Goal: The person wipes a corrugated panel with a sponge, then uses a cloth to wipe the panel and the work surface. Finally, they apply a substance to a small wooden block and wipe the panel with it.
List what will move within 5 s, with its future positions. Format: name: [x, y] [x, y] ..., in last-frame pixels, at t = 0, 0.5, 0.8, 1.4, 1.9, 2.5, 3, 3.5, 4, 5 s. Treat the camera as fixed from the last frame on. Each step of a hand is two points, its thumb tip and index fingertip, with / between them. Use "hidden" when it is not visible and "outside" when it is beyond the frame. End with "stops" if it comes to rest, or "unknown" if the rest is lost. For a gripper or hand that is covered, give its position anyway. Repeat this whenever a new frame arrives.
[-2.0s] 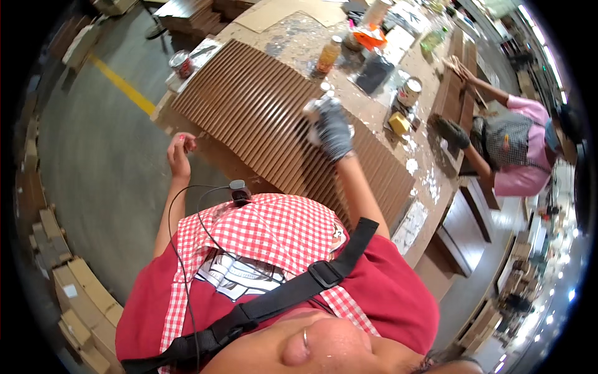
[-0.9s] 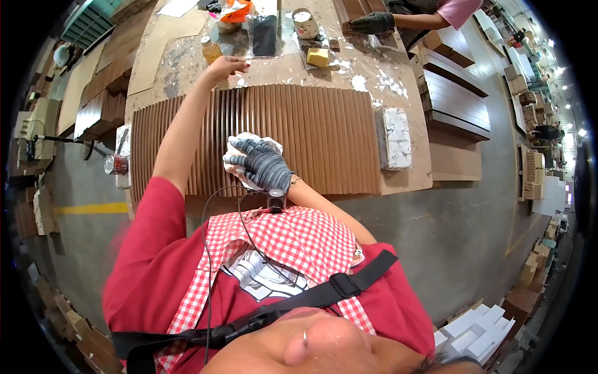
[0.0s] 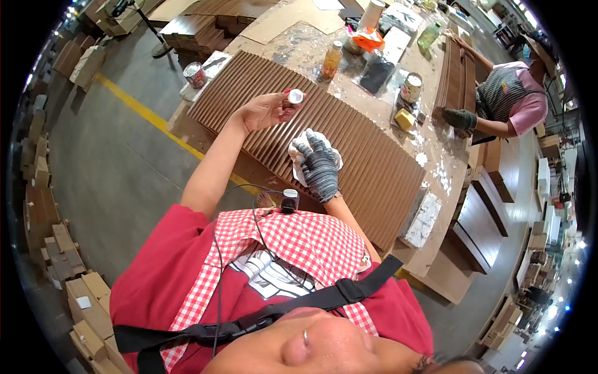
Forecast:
crumpled white cloth: [311, 154] [315, 152] [314, 150] [316, 150] [321, 150] [320, 151] [348, 118] [335, 100] [299, 156] [292, 116]
small white cap: [295, 96] [299, 104] [303, 100] [277, 102] [221, 133] [110, 161] [115, 207] stops
left hand: [287, 91]/[304, 97] [289, 96]/[307, 99] [294, 93]/[311, 97] [276, 95]/[282, 106] [219, 129]/[231, 131] [127, 166]/[137, 167] [184, 165]/[197, 164] [187, 190]/[199, 188] [203, 220]/[215, 220] [209, 213]/[220, 215]
right hand: [303, 160]/[298, 142] [305, 155]/[302, 138] [305, 153]/[301, 137] [306, 155]/[302, 137] [313, 151]/[310, 139] [312, 150]/[310, 135] [340, 109]/[342, 101] [330, 90]/[329, 80] [299, 148]/[292, 136] [278, 113]/[279, 105]

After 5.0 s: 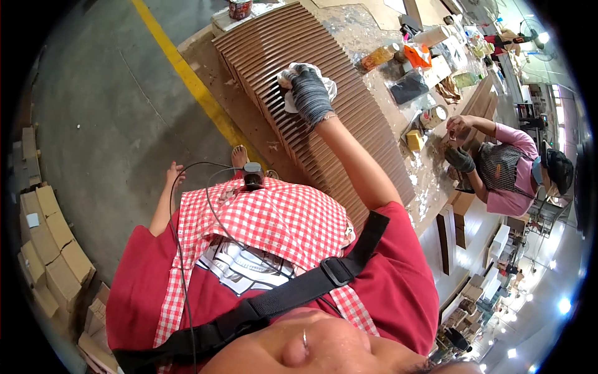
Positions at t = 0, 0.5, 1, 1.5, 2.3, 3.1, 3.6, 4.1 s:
crumpled white cloth: [302, 86] [308, 65] [307, 63] [278, 48] [310, 30] [355, 106] [380, 154] [337, 205]
left hand: [172, 159]/[182, 165] [168, 172]/[178, 178] [166, 162]/[175, 169] [165, 157]/[173, 164] [166, 155]/[174, 161] [204, 20]/[220, 29] [268, 21]/[277, 40] [311, 47]/[309, 68]
right hand: [290, 76]/[294, 70] [290, 58]/[291, 55] [284, 53]/[289, 54] [264, 46]/[267, 35] [290, 26]/[291, 15] [347, 94]/[347, 86] [377, 153]/[376, 144] [329, 210]/[330, 199]

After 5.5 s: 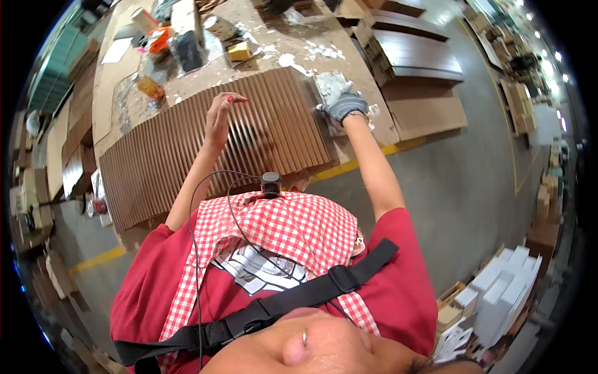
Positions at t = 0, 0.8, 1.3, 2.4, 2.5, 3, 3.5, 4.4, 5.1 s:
crumpled white cloth: [336, 112] [360, 124] [371, 172] [305, 199] [302, 197] [293, 192] [291, 200] [297, 205] [333, 205]
white paint-covered block: [333, 93] [355, 101] [342, 111] stops
bunch of brown wooden panels: [301, 117] [301, 117] [301, 117] [312, 135] [313, 132] [306, 121] [317, 116] stops
bunch of brown wooden panels: [270, 124] [270, 124] [270, 124] [270, 124] [270, 124] [270, 124] [226, 140] [276, 128] [278, 124]
bunch of brown wooden panels: [235, 135] [235, 135] [235, 135] [235, 135] [235, 135] [235, 135] [235, 135] [235, 135] [193, 150]
left hand: [225, 100]/[242, 100] [167, 151]/[186, 146] [224, 104]/[230, 102] [310, 77]/[299, 70] [316, 74]/[305, 65] [271, 55]/[265, 49] [231, 101]/[225, 83] [265, 79]/[262, 71] [186, 128]/[181, 113]
right hand: [321, 106]/[349, 83] [349, 112]/[375, 85] [355, 163]/[379, 134] [317, 207]/[361, 191] [305, 193]/[350, 180] [294, 174]/[339, 171] [293, 196]/[310, 190] [289, 192]/[304, 187] [333, 179]/[342, 176]

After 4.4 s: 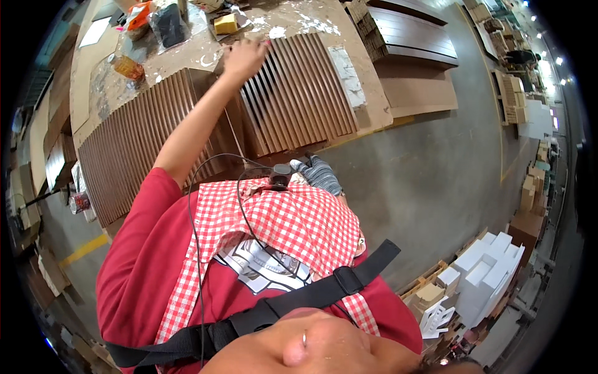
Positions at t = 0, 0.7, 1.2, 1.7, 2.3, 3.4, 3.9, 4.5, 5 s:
crumpled white cloth: [299, 175] [336, 175] [348, 163] [341, 169] [337, 177] [344, 160] [320, 157] [323, 161] [322, 155]
bunch of brown wooden panels: [178, 114] [190, 126] [203, 124] [236, 108] [230, 99] stops
left hand: [264, 41]/[258, 33] [175, 100]/[168, 84] [205, 105]/[192, 86] [237, 85]/[227, 67] [167, 310]/[133, 363] [177, 163]/[183, 152] [182, 143]/[204, 142] [118, 100]/[125, 90] [151, 124]/[154, 105]
right hand: [291, 162]/[305, 156] [338, 148]/[345, 144] [350, 136]/[353, 139] [344, 145]/[349, 140] [347, 155]/[356, 152] [353, 138]/[356, 130] [324, 134]/[324, 125] [332, 140]/[331, 132] [332, 133]/[331, 125]

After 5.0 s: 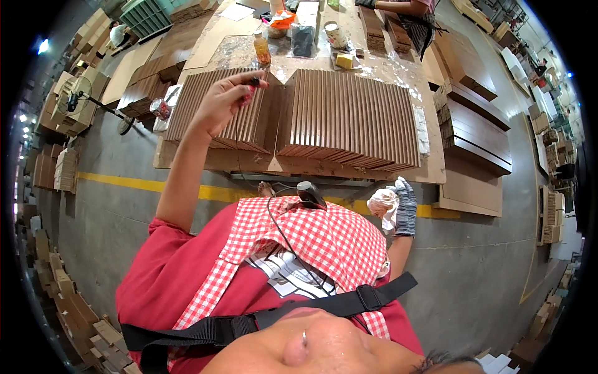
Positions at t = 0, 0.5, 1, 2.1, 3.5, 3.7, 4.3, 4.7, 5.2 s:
crumpled white cloth: [383, 205] [384, 202] [383, 178] [377, 165] stops
left hand: [251, 86]/[261, 73] [291, 143]/[300, 111] [291, 159]/[304, 146] [265, 282]/[291, 284] [230, 260]/[250, 251] [256, 264]/[269, 258] [334, 262]/[353, 250] [399, 362]/[401, 363] [430, 368]/[426, 367]
right hand: [399, 185]/[399, 178] [398, 180]/[398, 172] [397, 155]/[396, 144] [390, 147]/[390, 139] [389, 145]/[389, 138] [389, 144]/[389, 138] [389, 148]/[389, 142] [394, 157]/[394, 151] [394, 159]/[394, 153]

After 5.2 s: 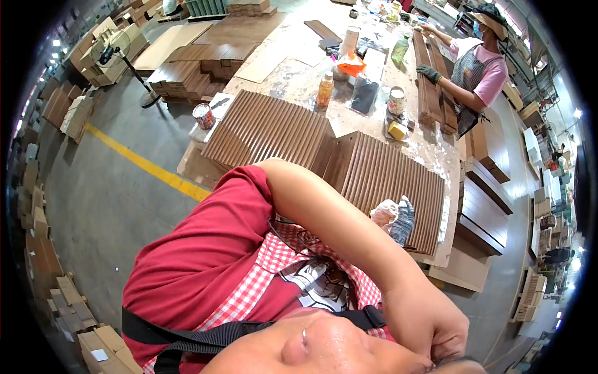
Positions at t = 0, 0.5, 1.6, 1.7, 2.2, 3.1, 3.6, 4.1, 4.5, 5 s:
crumpled white cloth: [384, 214] [378, 220] [376, 209] [376, 208] [378, 211] [379, 214] [380, 214] [398, 206] [400, 217] [407, 221]
left hand: outside [429, 217]/[450, 203] [277, 315]/[222, 291] [247, 323]/[202, 291] [213, 317]/[189, 295] [232, 334]/[161, 305] [155, 304]/[162, 273] [284, 145]/[288, 138] [296, 166]/[301, 150] [321, 204]/[328, 182]
right hand: [401, 215]/[401, 210] [398, 205]/[401, 199] [396, 199]/[398, 194] [396, 199]/[398, 193] [398, 199]/[398, 194] [401, 201]/[401, 196] [401, 203]/[401, 196] [413, 197]/[413, 189] [397, 217]/[408, 208] [405, 218]/[417, 215]

